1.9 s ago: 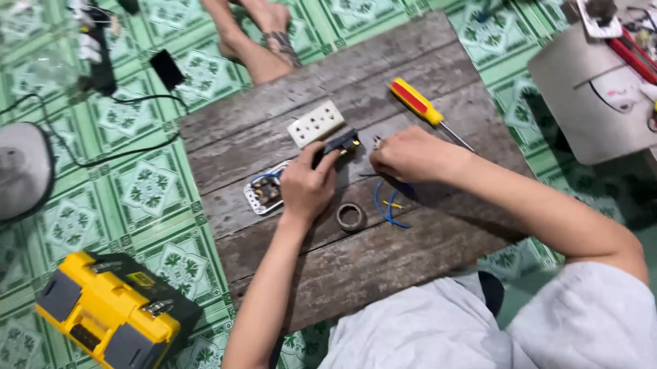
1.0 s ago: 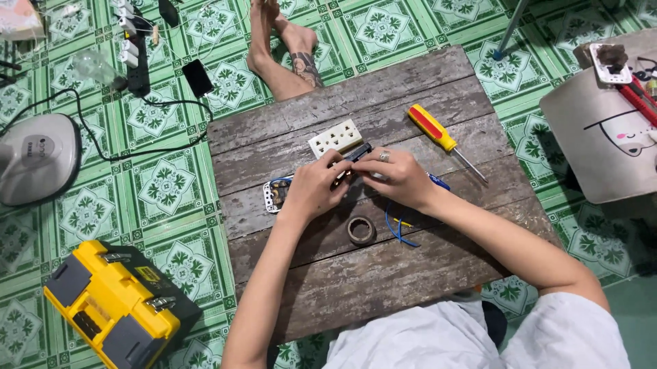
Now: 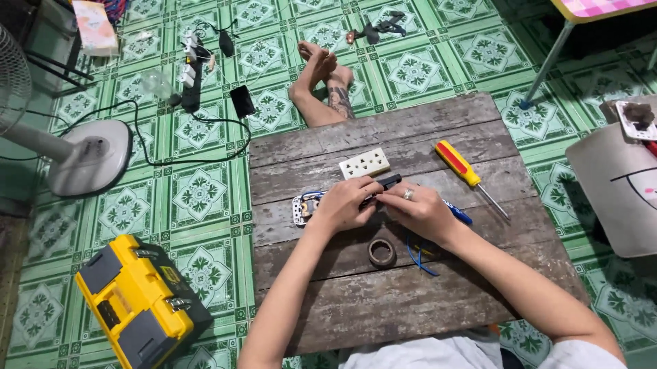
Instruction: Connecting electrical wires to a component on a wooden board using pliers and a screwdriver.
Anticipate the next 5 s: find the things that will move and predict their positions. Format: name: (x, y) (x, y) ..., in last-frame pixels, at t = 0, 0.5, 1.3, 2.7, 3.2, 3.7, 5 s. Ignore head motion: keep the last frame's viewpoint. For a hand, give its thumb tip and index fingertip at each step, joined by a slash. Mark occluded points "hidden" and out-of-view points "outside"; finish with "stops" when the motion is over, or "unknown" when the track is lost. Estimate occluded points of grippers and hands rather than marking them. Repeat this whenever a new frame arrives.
black electrical tape roll: (382, 252) (382, 252) (382, 252) (382, 252) (382, 252) (378, 249) (375, 214)
blue-handled cutting pliers: (456, 212) (456, 212) (456, 212) (456, 212) (456, 212) (456, 212) (431, 211)
black plastic socket base: (382, 188) (384, 190) (381, 185) (383, 183) (381, 194) (379, 204) (379, 204)
left hand: (373, 203)/(377, 193) (377, 208)/(381, 196) (380, 202)/(378, 194) (377, 203)/(381, 192) (371, 212)/(378, 188) (400, 249)/(392, 230) (387, 229)/(371, 199)
right hand: (389, 198)/(380, 197) (388, 200)/(384, 201) (391, 197)/(386, 197) (386, 198)/(384, 197) (436, 193)/(437, 189) (416, 220)/(416, 216) (421, 236)/(438, 209)

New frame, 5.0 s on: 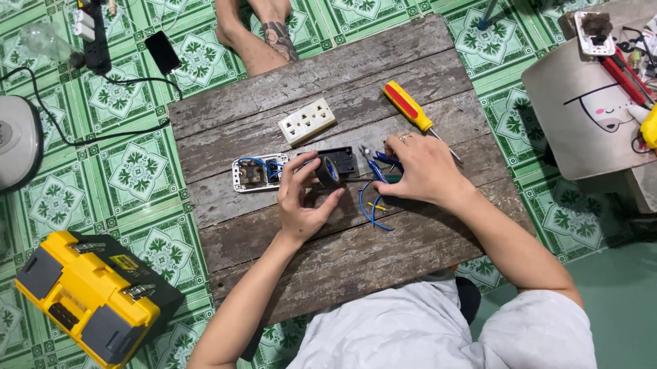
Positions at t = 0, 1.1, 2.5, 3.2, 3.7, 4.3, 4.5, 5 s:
black electrical tape roll: (327, 171) (320, 183) (326, 178) (327, 176) (326, 176) (323, 176) stops
blue-handled cutting pliers: (381, 164) (367, 189) (377, 187) (367, 189) (365, 188) (361, 194) (359, 194) (360, 189)
right hand: (380, 186)/(395, 155) (359, 190)/(356, 166) (358, 186)/(355, 169) (359, 184)/(355, 170) (357, 184)/(354, 165) (357, 185)/(352, 170) (358, 184)/(352, 169) (356, 182)/(354, 158)

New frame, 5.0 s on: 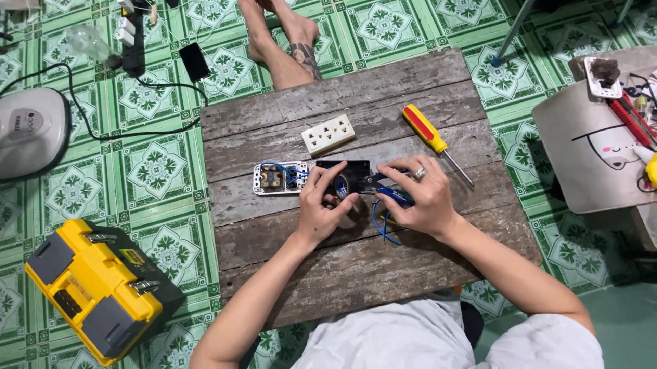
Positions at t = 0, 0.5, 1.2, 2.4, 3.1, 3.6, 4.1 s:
black electrical tape roll: (344, 184) (346, 184) (343, 185) (358, 195) (354, 198) (360, 200) (360, 200)
left hand: (356, 194)/(344, 162) (358, 195)/(346, 163) (353, 194)/(345, 166) (369, 206)/(365, 174) (368, 207)/(362, 173) (365, 212)/(373, 177) (368, 215)/(368, 181)
right hand: (377, 191)/(378, 169) (376, 195)/(376, 181) (380, 193)/(380, 172) (381, 198)/(373, 192) (376, 198)/(373, 195) (378, 197)/(380, 200) (378, 206)/(379, 200)

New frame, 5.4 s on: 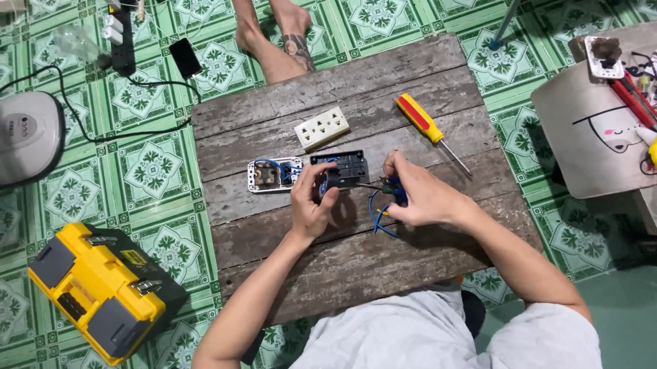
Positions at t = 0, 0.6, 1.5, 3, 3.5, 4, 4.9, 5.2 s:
black electrical tape roll: (327, 183) (334, 189) (338, 194) stops
blue-handled cutting pliers: (396, 189) (391, 186) (384, 194) stops
left hand: (337, 188)/(335, 165) (348, 196)/(342, 174) (353, 201)/(349, 175) (353, 199)/(350, 181) (352, 198)/(350, 181) (354, 200)/(350, 181) (358, 204)/(353, 182) (359, 204)/(354, 183)
right hand: (393, 208)/(389, 175) (386, 188)/(370, 169) (373, 194)/(363, 181) stops

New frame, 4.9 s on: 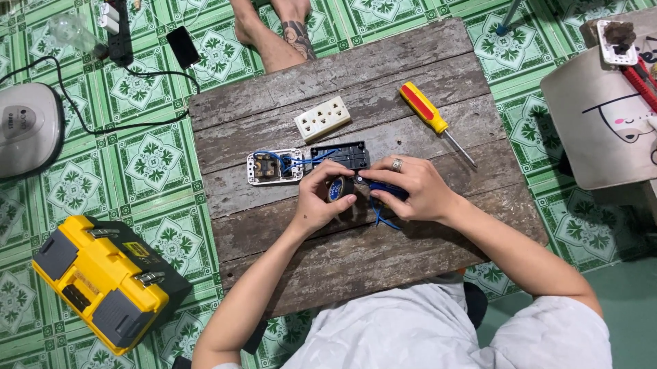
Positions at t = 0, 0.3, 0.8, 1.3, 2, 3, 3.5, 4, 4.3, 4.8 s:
black electrical tape roll: (340, 189) (340, 189) (341, 189) (341, 186) (341, 187) (349, 187) (370, 163) (376, 164) stops
blue-handled cutting pliers: (384, 188) (384, 187) (384, 188) (386, 184) (386, 186) (390, 171) (408, 157) (405, 170) stops
left hand: (358, 196)/(353, 173) (359, 197)/(353, 174) (360, 197)/(354, 175) (359, 194)/(354, 169) (360, 195)/(355, 170) (367, 192)/(355, 167) (370, 163)/(360, 160) (370, 147)/(369, 146) (368, 149)/(366, 150) (360, 143)/(360, 144)
right hand: (372, 188)/(364, 176) (371, 188)/(362, 176) (373, 188)/(363, 177) (374, 186)/(362, 175) (374, 188)/(362, 176) (388, 161)/(382, 138) (389, 153)/(400, 148) (387, 158)/(394, 151) stops

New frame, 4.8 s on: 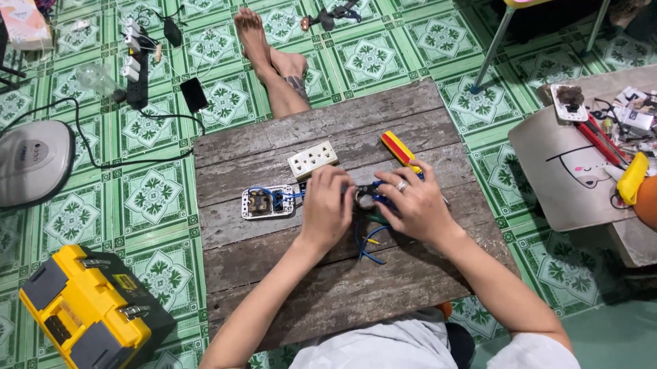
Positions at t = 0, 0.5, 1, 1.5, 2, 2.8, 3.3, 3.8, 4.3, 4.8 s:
left hand: (352, 185)/(351, 186) (345, 179)/(351, 177) (337, 177)/(343, 175) (338, 177)/(344, 178) (353, 186)/(355, 188) (362, 189)/(359, 191) (365, 191)/(359, 193) (354, 188)/(352, 189) (349, 232)/(354, 225) (365, 201)/(369, 196)
right hand: (378, 198)/(380, 189) (378, 232)/(384, 229) (433, 357)/(424, 365) (360, 207)/(358, 205) (359, 191)/(358, 191) (371, 194)/(371, 199) (367, 199)/(366, 196) (373, 199)/(374, 197) (388, 172)/(389, 171) (397, 167)/(395, 167)

